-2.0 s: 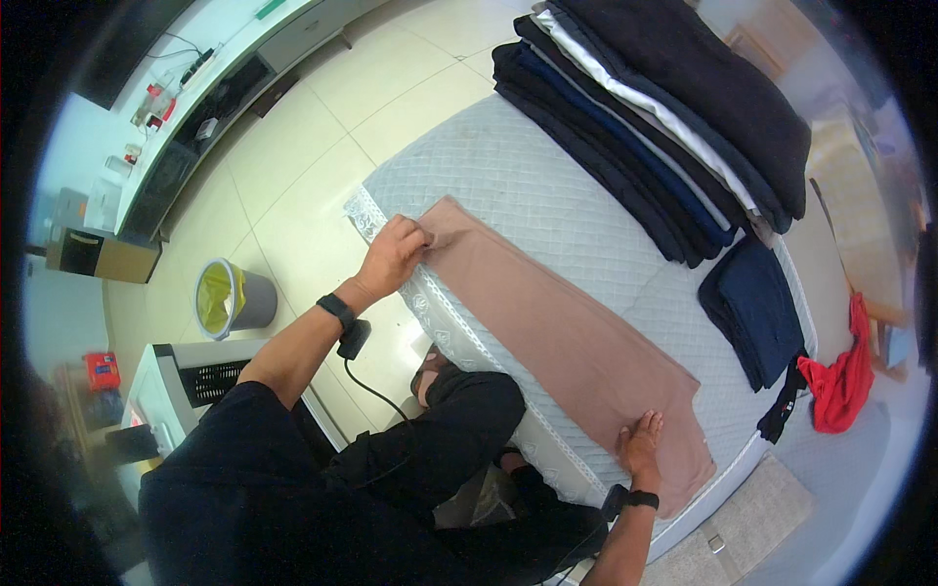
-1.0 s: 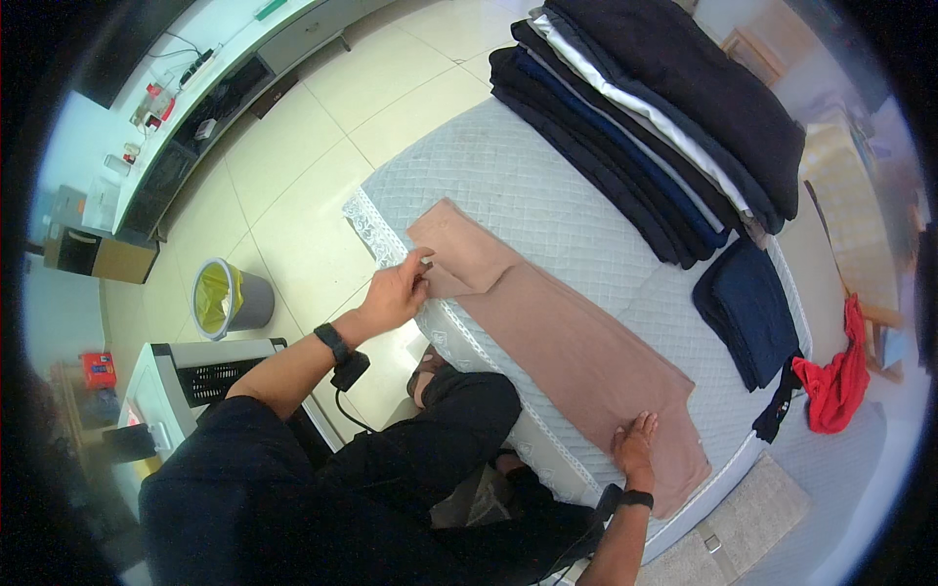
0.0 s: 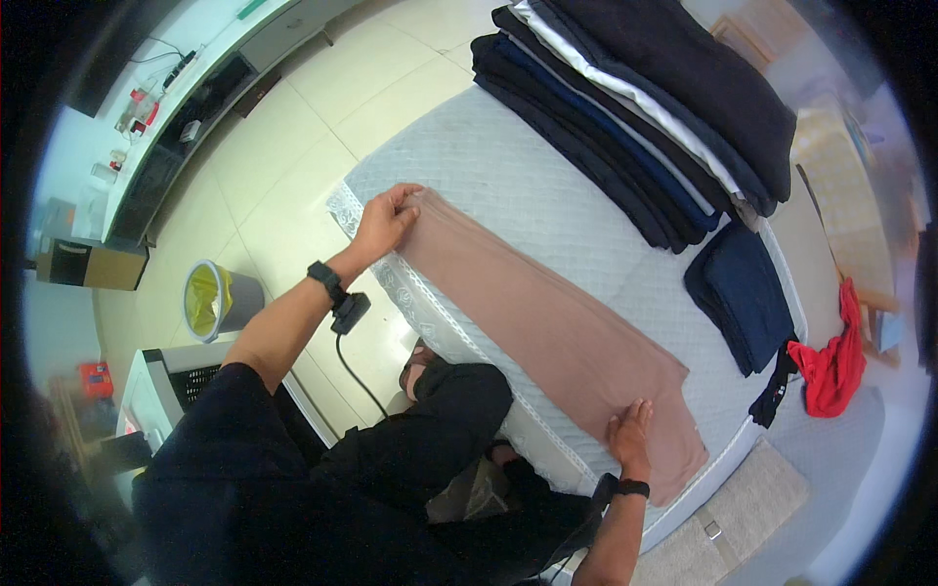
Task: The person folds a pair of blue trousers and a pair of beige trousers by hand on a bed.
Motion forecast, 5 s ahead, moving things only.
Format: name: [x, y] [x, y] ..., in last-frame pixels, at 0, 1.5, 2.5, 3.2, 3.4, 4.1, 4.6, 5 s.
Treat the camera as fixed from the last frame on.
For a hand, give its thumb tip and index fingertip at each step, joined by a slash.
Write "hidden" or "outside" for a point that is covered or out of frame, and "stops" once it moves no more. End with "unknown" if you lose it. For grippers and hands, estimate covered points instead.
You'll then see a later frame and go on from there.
beige trousers: [566, 338] [586, 350] [631, 402] [628, 395] [629, 393] [625, 403] [665, 441] [635, 429]
left hand: [417, 212]/[424, 195] [418, 198]/[410, 202] [601, 392]/[600, 364] [545, 304]/[525, 294] [543, 298]/[528, 289] [596, 319]/[577, 317] [683, 478]/[682, 465] [615, 421]/[620, 398]
right hand: [612, 419]/[640, 400] [531, 335]/[561, 310] [561, 446]/[582, 424] [576, 408]/[619, 393] [571, 405]/[618, 392] [525, 399]/[591, 373] [622, 477]/[648, 451] [634, 487]/[641, 480]

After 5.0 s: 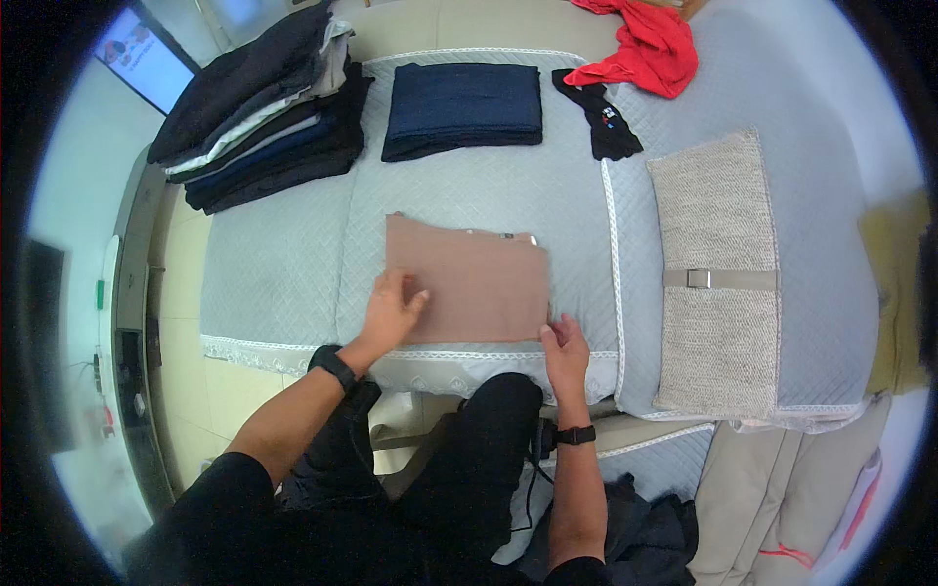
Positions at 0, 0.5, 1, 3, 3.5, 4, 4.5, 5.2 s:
beige trousers: [466, 286] [468, 283] [459, 282] [459, 103] stops
left hand: [428, 298]/[415, 279] [405, 274]/[396, 278] [397, 263]/[394, 265] [399, 127]/[392, 135] [396, 129]/[387, 129] [423, 134]/[403, 105] [421, 134]/[407, 107] [379, 225]/[368, 190]
right hand: [543, 327]/[559, 315] [526, 289]/[551, 284] [526, 284]/[533, 282] [527, 113]/[534, 109] [521, 108]/[535, 91] [481, 102]/[490, 78] [482, 105]/[492, 81] [537, 182]/[549, 147]

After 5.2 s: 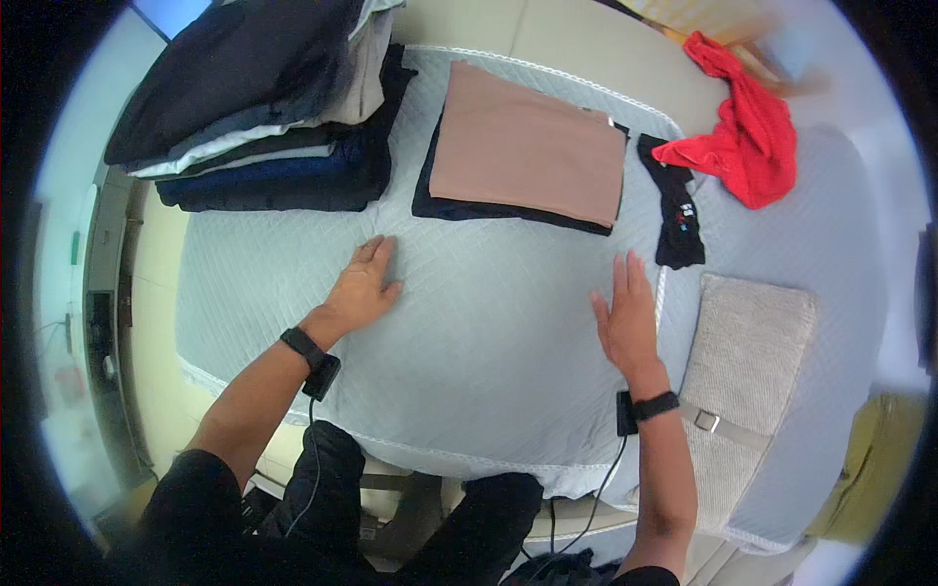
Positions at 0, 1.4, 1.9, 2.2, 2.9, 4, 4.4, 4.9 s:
black drawstring trousers: hidden outside outside outside [513, 585] outside outside outside
left hand: [398, 285]/[390, 235] [351, 466]/[354, 428] [353, 466]/[356, 427] [351, 460]/[357, 422] [347, 452]/[356, 415] [356, 465]/[358, 424] [356, 466]/[358, 426] outside/[420, 580]
right hand: [600, 294]/[626, 257] outside/[584, 585] outside outside outside outside outside outside

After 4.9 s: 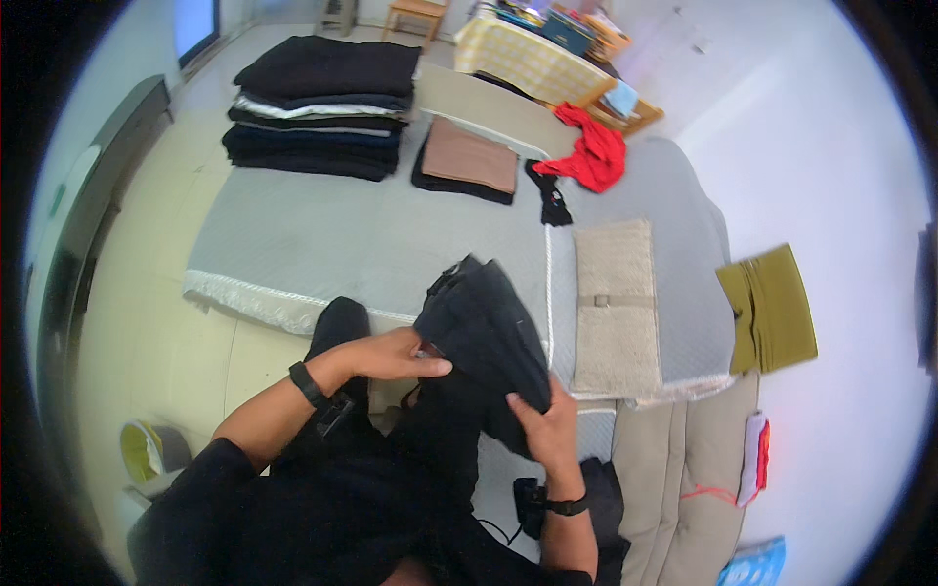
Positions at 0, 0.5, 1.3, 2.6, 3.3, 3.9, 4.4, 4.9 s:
black drawstring trousers: [481, 352] [441, 348] [464, 357] [460, 361] [460, 358] [445, 351] [395, 255] [359, 331]
left hand: [446, 366]/[451, 337] [426, 319]/[444, 310] [450, 356]/[461, 343] [462, 358]/[457, 321] [463, 380]/[447, 325] [403, 269]/[403, 262] [242, 129]/[253, 122] [225, 209]/[229, 205]
right hand: [511, 396]/[524, 375] [418, 407]/[449, 365] [445, 379]/[463, 348] [442, 375]/[453, 346] [417, 396]/[434, 353] [572, 345]/[577, 330] [632, 381]/[629, 375] [608, 405]/[607, 401]

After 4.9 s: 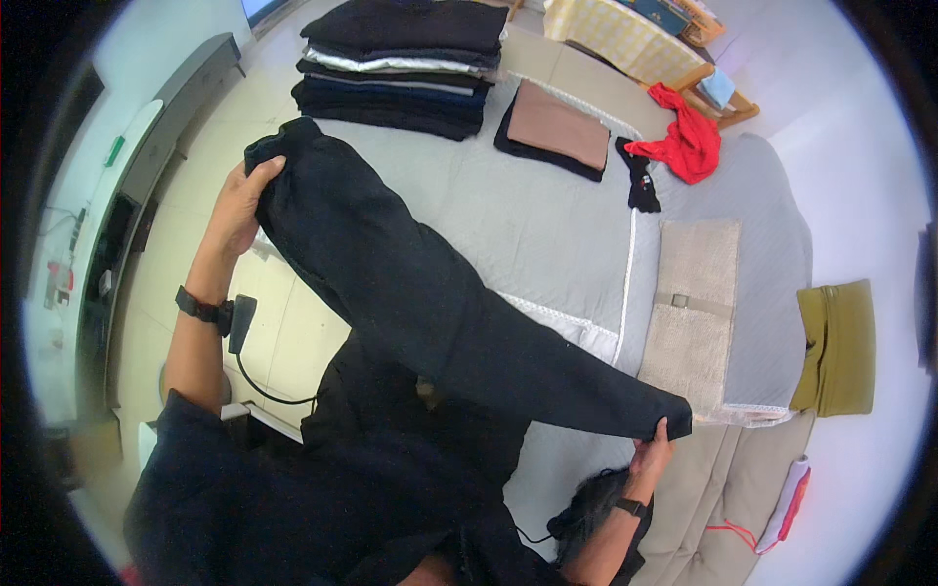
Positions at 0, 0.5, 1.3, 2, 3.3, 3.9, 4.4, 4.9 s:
black drawstring trousers: [418, 300] [402, 316] [350, 223] [411, 180] [430, 153] [441, 62] [535, 31] [619, 11]
left hand: [279, 158]/[287, 155] [254, 220]/[263, 210] unknown
right hand: [664, 418]/[663, 413] [616, 439]/[626, 439] [555, 376]/[572, 367] [496, 147]/[567, 56] [821, 251]/[830, 127] [544, 315]/[542, 246] unknown

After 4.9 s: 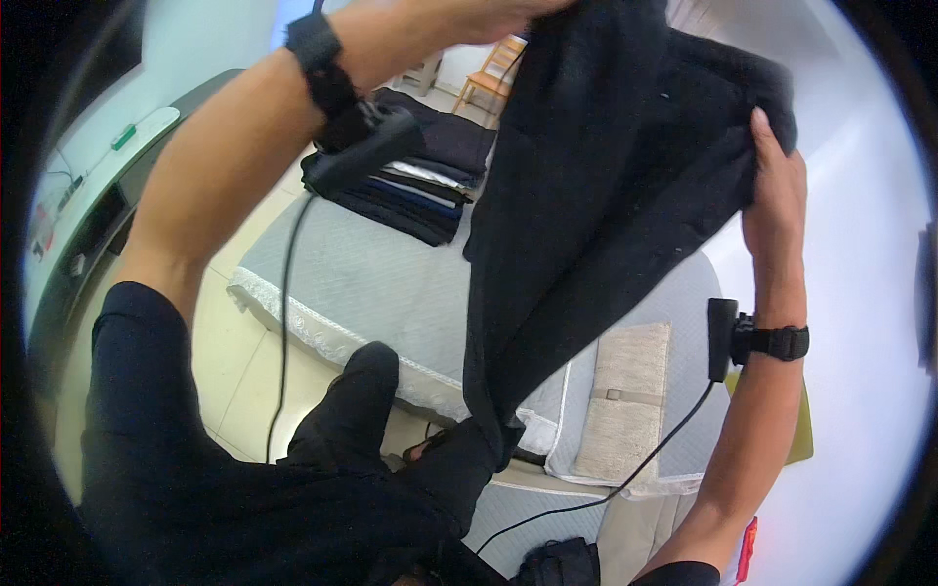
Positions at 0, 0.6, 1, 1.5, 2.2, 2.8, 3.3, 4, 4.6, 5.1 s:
black drawstring trousers: [586, 190] [639, 153] [570, 205] [584, 211] [568, 189] [595, 198] [585, 218] [606, 245] [590, 250] [578, 267]
left hand: outside outside [499, 14]/[504, 15] outside outside/[513, 5] outside outside [701, 75]/[707, 64] [690, 85]/[695, 91] [674, 103]/[666, 116]
right hand: [761, 112]/[747, 127] [826, 153]/[820, 149] [729, 226]/[720, 232] [788, 206]/[779, 208] [764, 205]/[754, 210] [832, 216]/[821, 215] [783, 223]/[769, 213] [771, 144]/[725, 141] [683, 174]/[676, 149] [813, 216]/[830, 165]

